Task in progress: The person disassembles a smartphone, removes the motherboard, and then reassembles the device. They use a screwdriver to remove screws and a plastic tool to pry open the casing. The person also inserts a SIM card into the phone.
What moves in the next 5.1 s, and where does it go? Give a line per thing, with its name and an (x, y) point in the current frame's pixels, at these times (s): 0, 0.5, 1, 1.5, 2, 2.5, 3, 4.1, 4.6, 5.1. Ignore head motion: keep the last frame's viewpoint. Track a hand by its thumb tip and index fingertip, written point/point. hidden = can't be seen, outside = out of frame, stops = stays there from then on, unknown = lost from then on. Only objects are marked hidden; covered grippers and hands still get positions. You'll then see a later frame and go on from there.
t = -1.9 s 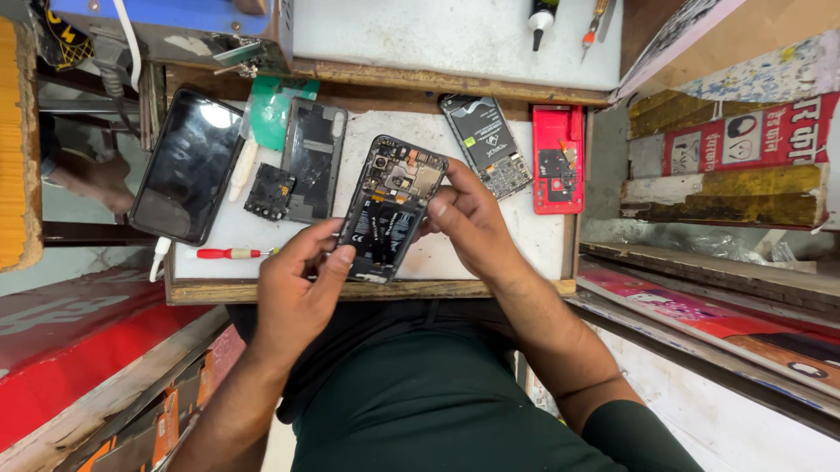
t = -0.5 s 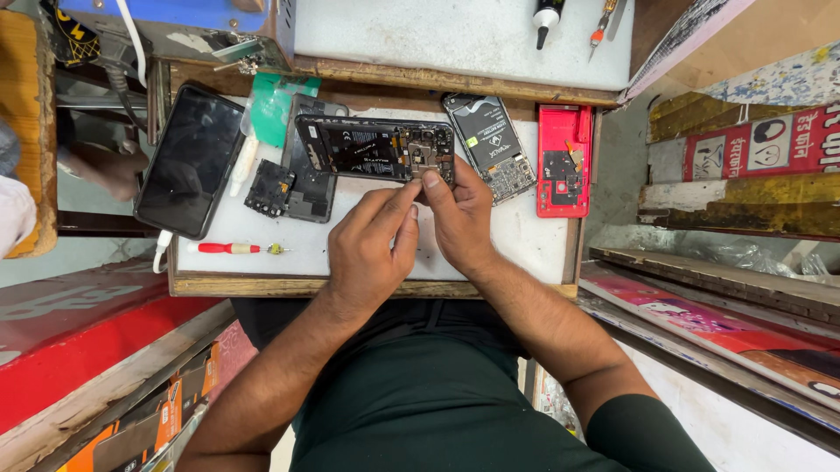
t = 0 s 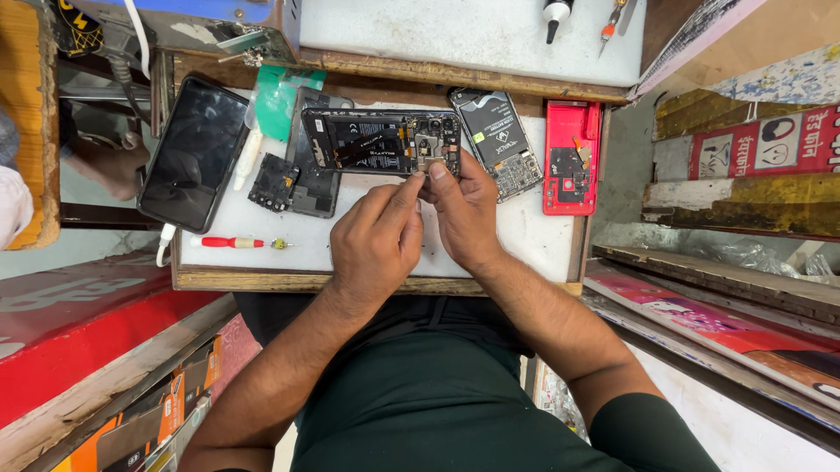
black smartphone with exposed internals: (382, 142) (378, 143) (393, 226) (382, 218) (378, 208) (373, 203) (372, 197) (377, 189) (364, 203) (360, 199)
left hand: (414, 203)/(418, 171) (400, 188)/(398, 171) (388, 218)/(387, 189) (376, 216)/(371, 194) (375, 209)/(364, 187) (369, 205)/(360, 183) (366, 198)/(359, 179) (386, 177)/(361, 152) (370, 188)/(345, 166) (367, 182)/(338, 157)
right hand: (439, 167)/(427, 156) (430, 162)/(416, 145) (424, 175)/(401, 164) (413, 187)/(412, 171) (408, 185)/(410, 174) (403, 184)/(407, 173) (405, 180)/(409, 174) (409, 162)/(406, 147) (403, 189)/(399, 160) (390, 188)/(391, 173)

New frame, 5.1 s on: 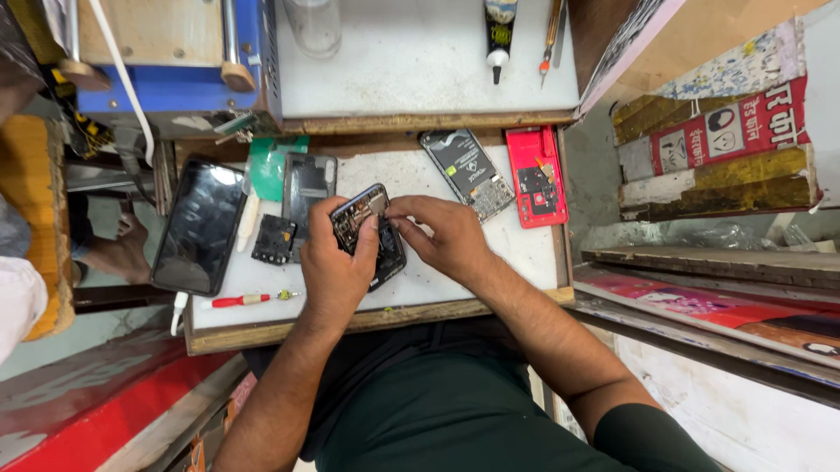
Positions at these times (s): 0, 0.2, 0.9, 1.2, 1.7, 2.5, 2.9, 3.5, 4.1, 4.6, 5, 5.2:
black smartphone with exposed internals: (369, 237) (368, 235) (366, 248) (368, 253) (375, 273) (373, 285) (375, 283) (376, 276) (364, 261) (357, 260) (355, 255) (357, 250)
left hand: (373, 221)/(345, 204) (373, 218)/(345, 199) (366, 226)/(341, 207) (367, 230)/(344, 212) (380, 257)/(350, 241) (381, 279)/(348, 258) (383, 278)/(350, 256) (385, 268)/(353, 244) (385, 257)/(334, 208) (380, 260)/(335, 218) (383, 252)/(335, 221) (384, 246)/(337, 217)
right hand: (394, 223)/(393, 210) (393, 225)/(393, 213) (393, 236)/(388, 221) (397, 238)/(391, 226) (412, 255)/(414, 232) (416, 274)/(416, 247) (413, 272)/(411, 242) (413, 263)/(409, 242) (402, 257)/(398, 232) (392, 261)/(388, 238) (391, 254)/(388, 232) (396, 250)/(389, 229)

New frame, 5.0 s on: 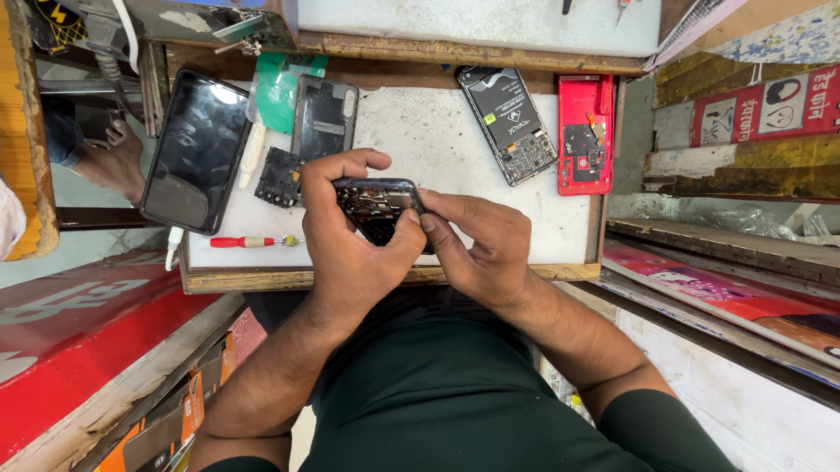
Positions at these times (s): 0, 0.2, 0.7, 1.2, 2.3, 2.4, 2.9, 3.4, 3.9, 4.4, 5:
black smartphone with exposed internals: (381, 214) (383, 208) (392, 194) (403, 212) (414, 216) (416, 214) (416, 175) (429, 174) (430, 182) stops
left hand: (412, 213)/(361, 171) (414, 206)/(364, 166) (421, 203)/(376, 160) (425, 203)/(381, 146) (414, 220)/(390, 170) (416, 222)/(395, 174) (440, 216)/(389, 139) (411, 176)/(430, 153) (391, 140)/(397, 136) stops
right hand: (421, 216)/(423, 191) (426, 211)/(423, 186) (432, 212)/(435, 189) (447, 205)/(441, 171) (442, 197)/(439, 178) (445, 196)/(442, 181) (424, 174)/(434, 151) (434, 124)/(422, 114) (410, 147)/(413, 136) (407, 150)/(413, 139) (401, 153)/(406, 145)

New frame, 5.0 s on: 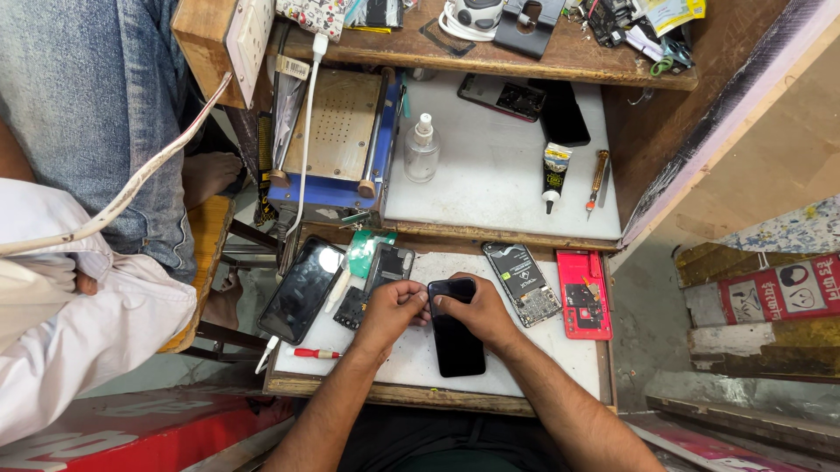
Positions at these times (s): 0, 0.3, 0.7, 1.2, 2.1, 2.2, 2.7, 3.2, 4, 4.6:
black smartphone with exposed internals: (457, 328) (459, 329) (464, 329) (466, 327) (468, 323) (468, 322) (468, 326) (470, 331) (474, 321) (472, 333)
thin metal tool: (354, 218) (354, 218) (354, 218) (354, 218) (362, 225) (353, 231) (434, 306) (446, 308) (443, 310) hidden
left hand: (430, 289)/(437, 291) (430, 291)/(438, 292) (411, 304)/(411, 293) (357, 243)/(340, 225) (360, 231)/(351, 227) (348, 239)/(344, 238) (445, 306)/(444, 297) (456, 307)/(453, 295) (454, 305)/(450, 295) (442, 300)/(445, 295)
right hand: (437, 301)/(441, 297) (440, 302)/(443, 297) (448, 303)/(451, 299) (452, 302)/(455, 295) (456, 300)/(458, 293) (458, 301)/(459, 292) (470, 296)/(468, 293) (478, 302)/(477, 301) stops

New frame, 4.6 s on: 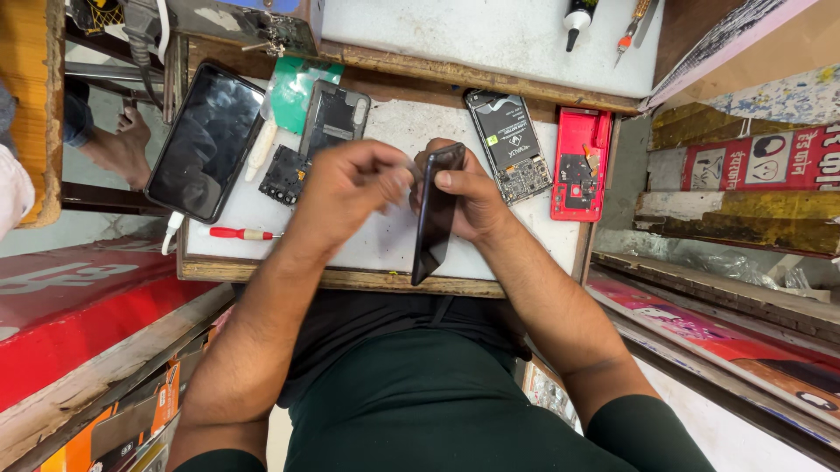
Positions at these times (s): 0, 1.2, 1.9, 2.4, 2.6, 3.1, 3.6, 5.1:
black smartphone with exposed internals: (436, 214) (422, 209) (437, 209) (436, 207) (436, 214) (411, 207) (395, 192) (414, 423)
left hand: (400, 169)/(403, 161) (389, 168)/(383, 171) (395, 161)/(399, 148) (374, 183)/(374, 175) (382, 184)/(379, 167) (380, 222)/(389, 200) (359, 207)/(379, 193) unknown
right hand: (443, 176)/(436, 172) (400, 175)/(403, 167) (417, 168)/(415, 161) (438, 168)/(436, 157) (455, 182)/(448, 174) (456, 224)/(460, 202) (437, 212)/(449, 193) (595, 468)/outside

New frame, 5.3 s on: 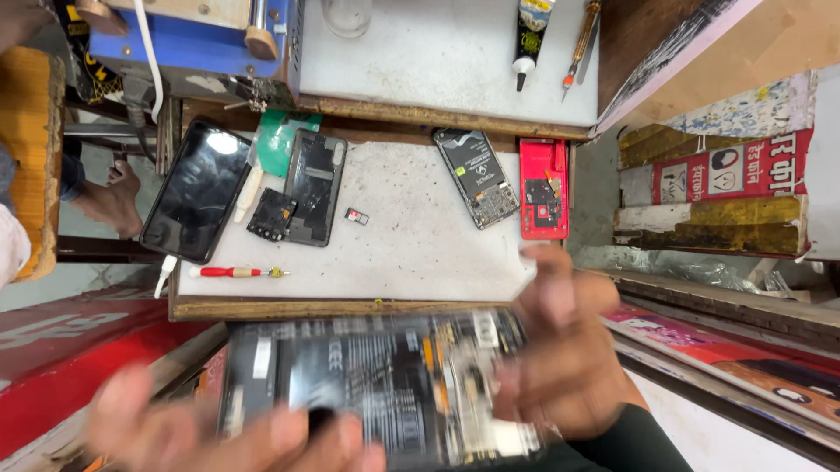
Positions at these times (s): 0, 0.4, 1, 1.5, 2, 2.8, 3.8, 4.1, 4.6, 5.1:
black smartphone with exposed internals: (378, 391) (369, 292) (367, 280) (368, 277) (409, 286) (419, 214) (411, 215) (402, 214) stops
small SIM card tray: (357, 216) (357, 216) (357, 216) (357, 216) (357, 216) (358, 212) (356, 208) (366, 203) (375, 196) hidden
left hand: (340, 402)/(360, 419) (363, 340)/(372, 346) (370, 321)/(373, 326) (369, 319)/(372, 321) (393, 306)/(387, 292) (344, 215)/(349, 207) (356, 213)/(349, 210) (364, 208)/(362, 202) (378, 196)/(374, 193) (385, 203)/(380, 196)
right hand: (485, 384)/(512, 402) (427, 286)/(477, 280) (433, 284)/(444, 289) (423, 288)/(434, 287) (437, 280)/(448, 267) (426, 178)/(431, 172) (415, 181)/(419, 164) (406, 185)/(419, 142) (400, 188)/(399, 186) (395, 189)/(398, 189)

